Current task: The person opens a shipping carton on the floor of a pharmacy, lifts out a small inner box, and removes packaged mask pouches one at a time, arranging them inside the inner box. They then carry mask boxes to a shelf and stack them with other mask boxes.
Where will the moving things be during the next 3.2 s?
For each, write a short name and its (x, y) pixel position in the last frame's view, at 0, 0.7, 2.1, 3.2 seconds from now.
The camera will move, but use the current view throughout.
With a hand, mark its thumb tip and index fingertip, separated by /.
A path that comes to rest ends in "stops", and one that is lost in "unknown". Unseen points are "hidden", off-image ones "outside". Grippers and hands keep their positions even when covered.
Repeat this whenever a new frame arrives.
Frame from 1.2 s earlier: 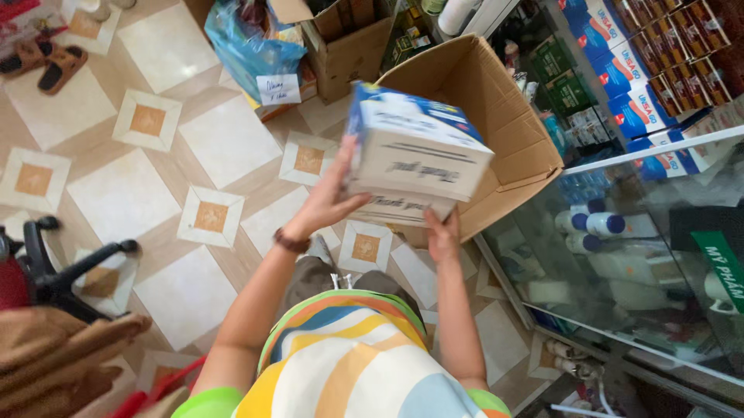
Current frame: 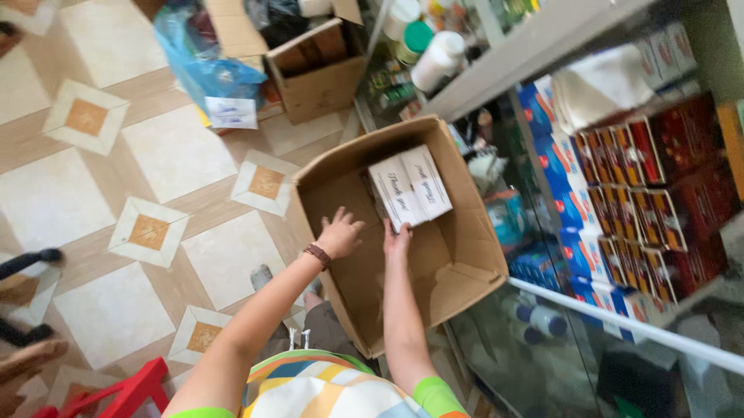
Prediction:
white and blue "Thank you" mask box pack: (409, 187) (387, 180) hidden hidden
left hand: (365, 243)/(369, 219) (263, 257)/(261, 256) outside outside
right hand: (421, 203)/(415, 195) (363, 201)/(390, 184) outside outside

